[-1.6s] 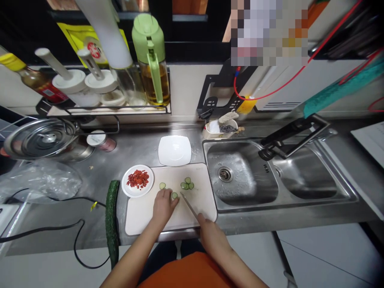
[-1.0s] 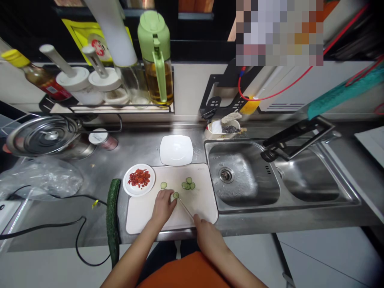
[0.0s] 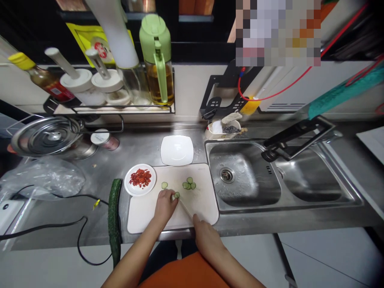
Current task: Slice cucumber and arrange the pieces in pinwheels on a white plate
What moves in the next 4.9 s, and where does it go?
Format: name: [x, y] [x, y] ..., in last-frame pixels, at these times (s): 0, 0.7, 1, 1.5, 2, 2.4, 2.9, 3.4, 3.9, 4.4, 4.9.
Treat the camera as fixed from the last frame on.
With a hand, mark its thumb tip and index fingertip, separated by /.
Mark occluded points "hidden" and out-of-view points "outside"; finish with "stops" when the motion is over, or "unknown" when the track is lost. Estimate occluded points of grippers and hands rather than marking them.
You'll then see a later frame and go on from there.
kitchen knife: [190, 214] [192, 215] [194, 216] [194, 216] [196, 212] [197, 210] [192, 214] [191, 213] [191, 213] [193, 214] [194, 215]
cucumber slice: [177, 195] [165, 185] [164, 185] [164, 185] [164, 185] [164, 185] [164, 185] [164, 185] [164, 185] [164, 185] hidden
cucumber slice: [185, 185] [185, 185] [185, 186] [186, 186] [178, 195] [178, 194] [179, 195] [178, 195] [178, 195] [173, 190] [169, 188]
left hand: [174, 197]/[175, 194] [163, 185]/[165, 183] [182, 187]/[186, 182] [182, 187]/[183, 187] [178, 191]/[182, 186] [178, 197]/[179, 193] [176, 199]/[176, 193] [175, 198]/[176, 193] [175, 198]/[176, 194] [170, 191]/[171, 192] [169, 183]/[172, 178]
right hand: [204, 231]/[194, 217] [212, 236]/[199, 226] [212, 236]/[200, 225] [214, 238]/[201, 229] [213, 231]/[202, 223] [214, 229]/[204, 222] [207, 228]/[196, 218] [205, 225]/[196, 220] [205, 228]/[195, 214] [213, 234]/[201, 224] [214, 234]/[201, 222]

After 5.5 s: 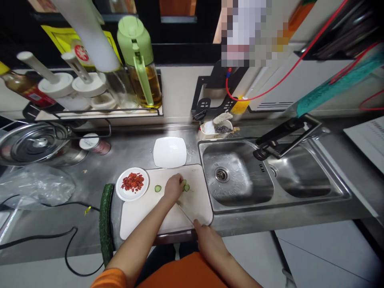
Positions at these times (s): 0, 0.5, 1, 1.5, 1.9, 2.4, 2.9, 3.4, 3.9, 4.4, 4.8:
cucumber slice: [184, 182] [169, 195] [170, 195] [172, 195] [171, 195] [171, 195] [171, 195] [159, 187] stops
cucumber slice: [181, 188] [181, 188] [181, 188] [181, 188] [181, 188] [181, 188] [181, 188] [181, 188] [181, 188] [182, 188] [172, 194]
left hand: [183, 181]/[183, 181] [166, 197]/[169, 191] [168, 198]/[170, 195] [170, 197]/[170, 193] [169, 199]/[169, 194] [169, 199]/[169, 194] [170, 198]/[169, 195] [156, 189]/[157, 189] [170, 188]/[172, 181] [179, 188]/[180, 187] [170, 193]/[171, 194]
right hand: [207, 237]/[195, 225] [208, 234]/[196, 225] [207, 231]/[195, 223] [203, 229]/[193, 217] [197, 225]/[189, 218] [196, 226]/[188, 218] [204, 233]/[193, 221] [206, 234]/[194, 222] [206, 233]/[194, 223] stops

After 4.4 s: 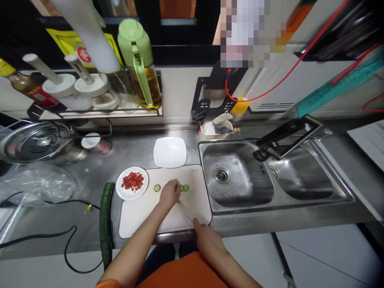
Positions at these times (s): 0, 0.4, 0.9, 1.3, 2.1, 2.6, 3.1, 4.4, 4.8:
cucumber slice: [181, 188] [172, 194] [171, 195] [171, 194] [171, 195] [162, 189] hidden hidden [157, 188]
cucumber slice: hidden [181, 188] [181, 188] [181, 188] [181, 188] [181, 188] [181, 188] [171, 188] [170, 194]
left hand: [178, 188]/[180, 187] [169, 192]/[170, 193] [168, 197]/[170, 193] [168, 197]/[170, 193] [168, 197]/[169, 194] [161, 188]/[160, 190] [161, 188]/[164, 183] [169, 193]/[171, 195] [167, 197]/[168, 192]
right hand: [206, 236]/[194, 222] [207, 234]/[195, 225] [198, 227]/[188, 216] [195, 225]/[187, 216] [199, 231]/[190, 217] [203, 235]/[193, 219] [203, 235]/[193, 221] [204, 234]/[194, 223] [202, 229]/[192, 219]

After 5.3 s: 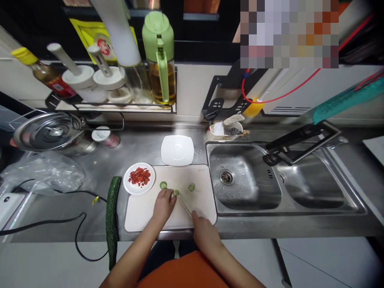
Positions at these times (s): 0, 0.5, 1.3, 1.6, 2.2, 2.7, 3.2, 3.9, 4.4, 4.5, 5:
kitchen knife: [189, 211] [189, 211] [191, 215] [194, 217] [197, 216] [197, 214] [195, 214] [197, 217] [194, 211] [194, 210] [190, 210]
cucumber slice: [176, 192] [176, 192] [179, 196] [178, 196] [179, 197] [175, 192] [164, 185] stops
cucumber slice: [191, 187] [191, 187] [191, 187] [191, 187] [191, 187] [191, 187] [191, 187] [193, 187] [178, 193] stops
left hand: [173, 195]/[175, 191] [174, 195]/[175, 191] [175, 196]/[177, 190] [175, 198]/[177, 193] [176, 198]/[177, 196] [172, 192]/[172, 192] [164, 186]/[166, 181] [191, 188]/[191, 188] [175, 195]/[178, 191] stops
right hand: [201, 224]/[193, 215] [201, 225]/[193, 216] [206, 233]/[196, 219] [212, 237]/[201, 225] [218, 238]/[204, 226] [216, 235]/[204, 226] [214, 234]/[202, 226] [215, 235]/[202, 224] [211, 231]/[201, 221] [211, 230]/[201, 221] [202, 226]/[194, 216]

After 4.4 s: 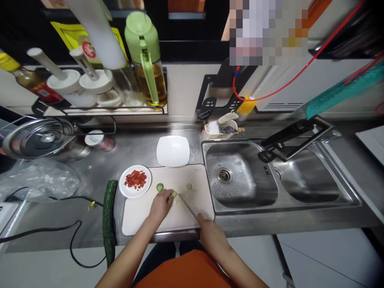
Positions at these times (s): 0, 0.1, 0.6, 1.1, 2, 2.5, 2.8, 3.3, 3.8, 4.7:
cucumber slice: [174, 194] [174, 194] [174, 193] [174, 192] [174, 193] [163, 187] [160, 186] stops
left hand: [172, 196]/[175, 192] [171, 196]/[175, 194] [172, 195]/[173, 192] [171, 195]/[173, 192] [172, 195]/[173, 191] [161, 188]/[162, 189] [159, 187]/[161, 183] [188, 187]/[191, 184] [189, 186]/[190, 185] [188, 189]/[189, 189]
right hand: [209, 230]/[198, 221] [208, 229]/[198, 221] [199, 226]/[192, 216] [197, 225]/[190, 213] [208, 233]/[197, 223] stops

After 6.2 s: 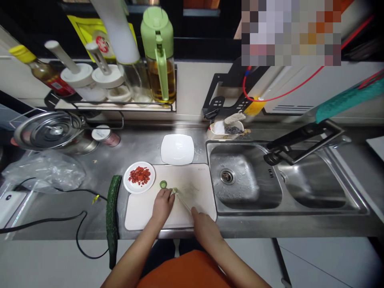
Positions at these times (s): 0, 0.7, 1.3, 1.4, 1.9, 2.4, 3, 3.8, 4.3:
kitchen knife: [188, 209] [190, 210] [197, 213] [197, 213] [198, 213] [199, 212] [198, 210] [197, 208] [196, 206]
thin cucumber slice: [175, 190] [175, 191] [175, 190] [175, 190] [175, 191] [175, 190] [175, 191] [163, 184] [164, 183]
left hand: [172, 194]/[174, 189] [172, 193]/[174, 188] [173, 191]/[174, 188] [173, 190]/[174, 189] [172, 191]/[173, 190] [170, 194]/[171, 185] [174, 194]/[176, 189] [163, 186]/[165, 187] [160, 185]/[163, 176]
right hand: [201, 219]/[193, 211] [204, 226]/[195, 213] [216, 233]/[204, 224] [216, 233]/[204, 224] [217, 233]/[205, 224] [219, 233]/[206, 222] [217, 229]/[205, 221] [215, 225]/[204, 218] [212, 222]/[204, 217]

